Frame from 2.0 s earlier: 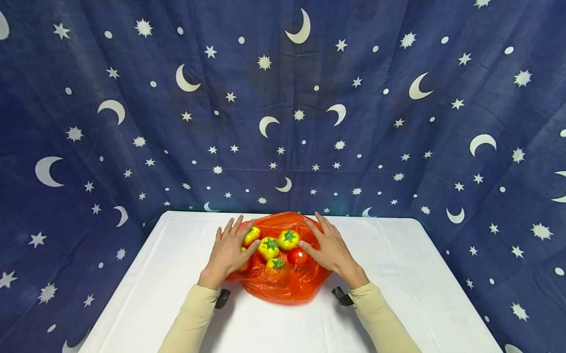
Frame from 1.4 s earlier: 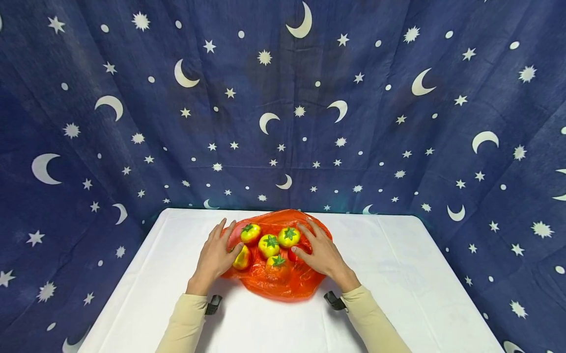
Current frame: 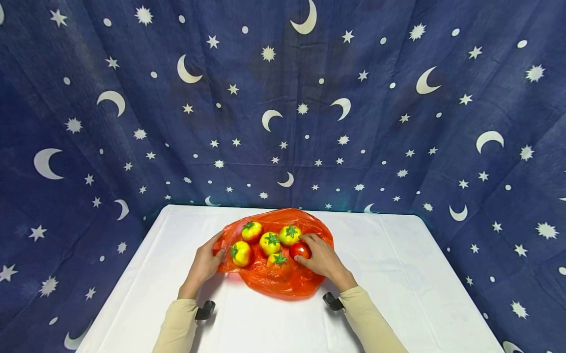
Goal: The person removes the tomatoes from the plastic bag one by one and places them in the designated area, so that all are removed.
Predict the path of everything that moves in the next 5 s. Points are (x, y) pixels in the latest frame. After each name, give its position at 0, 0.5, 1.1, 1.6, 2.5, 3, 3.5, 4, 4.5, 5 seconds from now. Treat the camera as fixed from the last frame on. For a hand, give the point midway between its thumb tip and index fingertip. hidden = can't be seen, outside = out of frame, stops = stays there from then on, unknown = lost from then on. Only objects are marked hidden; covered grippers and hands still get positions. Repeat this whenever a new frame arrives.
red and yellow tomato: (300, 252) (301, 252) (300, 244) (301, 239) (316, 227) (334, 230) (350, 225) (362, 220) stops
right hand: (299, 249) (300, 251) (298, 245) (299, 239) (317, 229) (336, 230) (354, 223) (364, 219) (364, 218) (360, 220)

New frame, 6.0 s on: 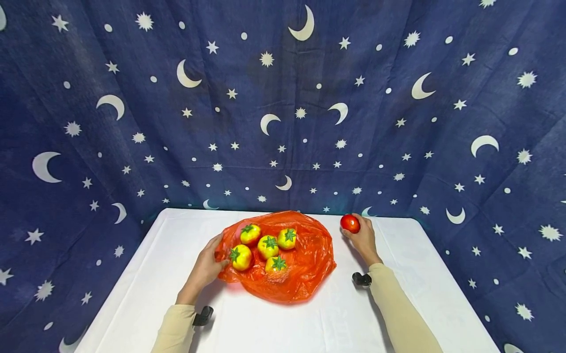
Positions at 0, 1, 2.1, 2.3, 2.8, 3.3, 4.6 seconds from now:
red and yellow tomato: (350, 225) (348, 228) (348, 229) (346, 230) (337, 236) (344, 232) (342, 233)
right hand: (351, 223) (354, 224) (355, 226) (356, 224) (353, 221) (344, 218) (305, 227)

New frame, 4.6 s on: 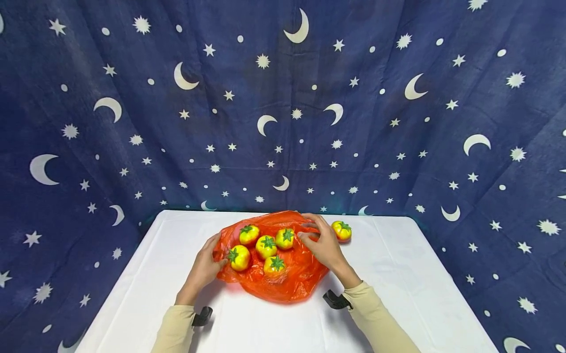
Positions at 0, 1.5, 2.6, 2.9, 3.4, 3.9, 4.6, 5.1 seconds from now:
red and yellow tomato: (274, 267) (274, 267) (275, 268) (275, 267) (276, 258) (276, 250) (279, 241) (289, 237)
right hand: (302, 226) (274, 257) (272, 268) (272, 267) (274, 257) (274, 249) (278, 240) (288, 235)

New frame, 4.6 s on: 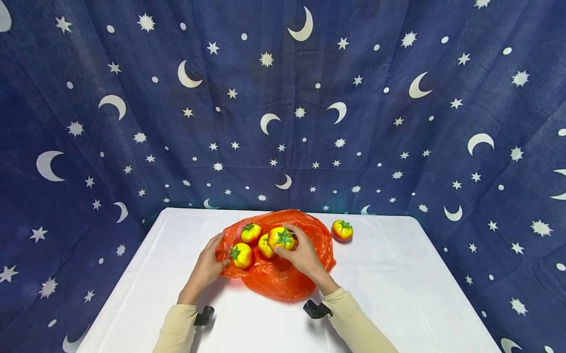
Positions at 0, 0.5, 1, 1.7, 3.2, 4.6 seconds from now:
red and yellow tomato: (281, 239) (292, 235) (304, 231) (325, 227) (357, 228) (366, 230)
right hand: (280, 238) (291, 234) (302, 230) (325, 226) (360, 225) (370, 226)

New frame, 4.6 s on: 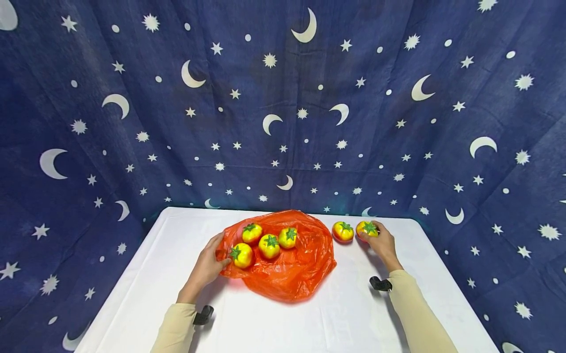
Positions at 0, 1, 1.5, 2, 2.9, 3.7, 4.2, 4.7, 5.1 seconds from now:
right hand: (371, 228) (368, 230) (367, 223) (352, 220) (306, 229) (272, 241) (254, 248) (246, 252) (242, 254)

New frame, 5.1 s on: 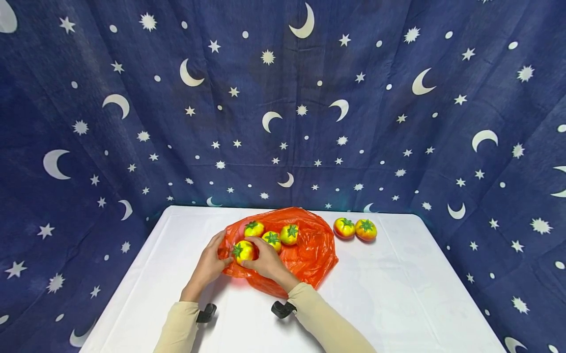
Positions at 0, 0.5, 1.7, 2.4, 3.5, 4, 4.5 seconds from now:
red and yellow tomato: (244, 252) (244, 252) (247, 250) (254, 240) (282, 237) (301, 238) (316, 235)
right hand: (244, 251) (241, 252) (244, 249) (252, 240) (281, 237) (300, 239) (316, 236)

